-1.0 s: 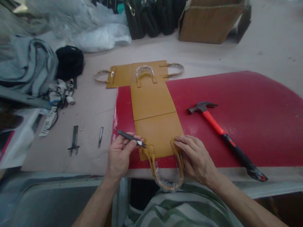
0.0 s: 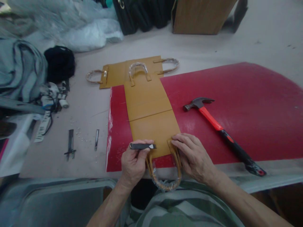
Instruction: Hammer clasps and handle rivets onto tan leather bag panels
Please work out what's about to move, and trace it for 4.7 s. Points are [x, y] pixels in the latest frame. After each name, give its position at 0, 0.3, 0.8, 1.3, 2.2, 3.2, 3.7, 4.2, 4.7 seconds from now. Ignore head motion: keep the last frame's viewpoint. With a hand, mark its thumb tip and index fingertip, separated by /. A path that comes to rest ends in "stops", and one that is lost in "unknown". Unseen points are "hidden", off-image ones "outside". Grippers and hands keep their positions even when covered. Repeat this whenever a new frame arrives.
claw hammer with orange and black handle: [220, 129] [220, 129] [222, 131] [225, 144] hidden [181, 132] stops
flat dark metal punch: [143, 146] [147, 148] [151, 146] [152, 144] [155, 142] [149, 152] [153, 167] [148, 149] [152, 147]
left hand: [146, 149]/[146, 145] [150, 149]/[152, 146] [153, 149]/[157, 145] [154, 149]/[158, 146] [155, 148]/[158, 146] [153, 152]/[155, 149] [153, 156]/[156, 151] [153, 150]/[154, 145] [156, 147]/[159, 145]
right hand: [180, 152]/[171, 143] [180, 151]/[171, 144] [214, 131]/[213, 125] [211, 136]/[213, 135] [241, 204]/[241, 208] [174, 134]/[177, 134] stops

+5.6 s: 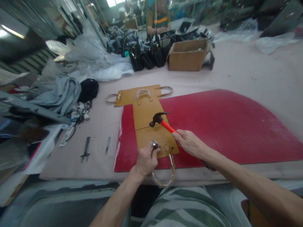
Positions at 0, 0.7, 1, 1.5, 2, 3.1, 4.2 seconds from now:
claw hammer with orange and black handle: [177, 135] [202, 147] [195, 138] [173, 140] stops
flat dark metal punch: [155, 146] [156, 143] [156, 144] [150, 140] [113, 138] [102, 135] [97, 148]
thin round steel punch: [107, 146] [107, 146] [107, 146] [107, 146] [107, 146] [107, 146] [152, 142]
left hand: [157, 147]/[159, 145] [157, 148]/[159, 146] [157, 148]/[159, 146] [154, 142]/[154, 141] [119, 139]/[118, 139] [108, 136]/[108, 136] [152, 141]/[153, 141]
right hand: [174, 131]/[178, 140] [204, 147]/[210, 154] [187, 140]/[195, 147] [168, 142]/[172, 141] stops

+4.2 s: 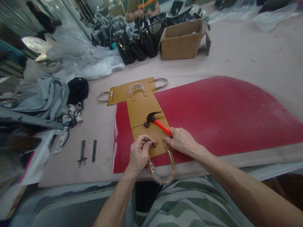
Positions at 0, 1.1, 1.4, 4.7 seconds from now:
claw hammer with orange and black handle: [171, 135] [233, 147] [196, 145] [193, 128]
left hand: [149, 140]/[150, 139] [154, 145]/[158, 145] [154, 145]/[158, 146] [116, 125]/[120, 121]
right hand: [166, 138]/[170, 137] [201, 157]/[206, 164] [196, 145]/[203, 153] [196, 132]/[192, 122]

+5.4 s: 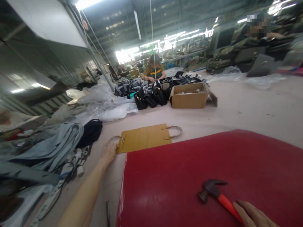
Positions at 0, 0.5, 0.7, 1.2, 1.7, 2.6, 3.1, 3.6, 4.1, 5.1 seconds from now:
tan leather bag panel with metal clasp: [144, 137] [150, 136] [152, 164] outside [174, 213] [170, 209] stops
left hand: [116, 147]/[118, 149] [135, 157]/[136, 154] [153, 218]/[160, 212] outside outside outside unknown

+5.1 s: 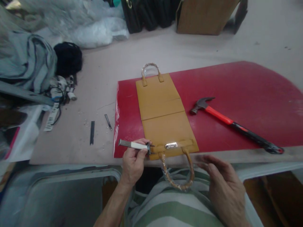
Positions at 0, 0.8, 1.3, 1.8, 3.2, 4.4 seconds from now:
tan leather bag panel with metal clasp: [163, 116] [164, 116] [161, 110] [159, 109] [155, 113] [155, 110]
two-pronged metal punch with white band: [136, 146] [133, 143] [126, 134] [123, 137] [129, 139] [144, 143]
left hand: [145, 147]/[146, 145] [144, 143]/[144, 141] [138, 135]/[138, 132] [135, 139]/[135, 136] [140, 143]/[140, 139] [148, 144]/[151, 141]
right hand: [206, 163]/[204, 157] [155, 157]/[153, 152] [154, 151]/[152, 159] [154, 149]/[154, 158] [153, 152]/[153, 158] [186, 175]/[183, 178]

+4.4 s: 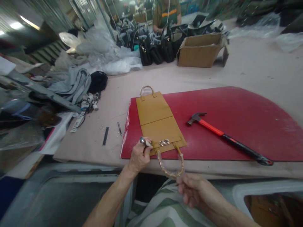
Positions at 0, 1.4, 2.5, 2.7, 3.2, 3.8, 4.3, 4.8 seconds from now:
claw hammer with orange and black handle: [223, 135] [180, 144] [214, 133] stops
two-pronged metal punch with white band: [146, 143] [150, 140] [141, 141] [138, 140] [154, 127] [158, 129] [159, 130] [161, 130]
left hand: [149, 146]/[151, 143] [150, 146]/[153, 144] [147, 144]/[148, 142] [145, 142]/[146, 140] [162, 131]/[163, 130] [166, 133]/[167, 131] [167, 133]/[168, 132] [168, 135]/[169, 133]
right hand: [180, 175]/[178, 180] [184, 148]/[191, 155] [179, 143]/[182, 141] [176, 143]/[175, 139] [171, 144]/[170, 143] [172, 147]/[173, 148] stops

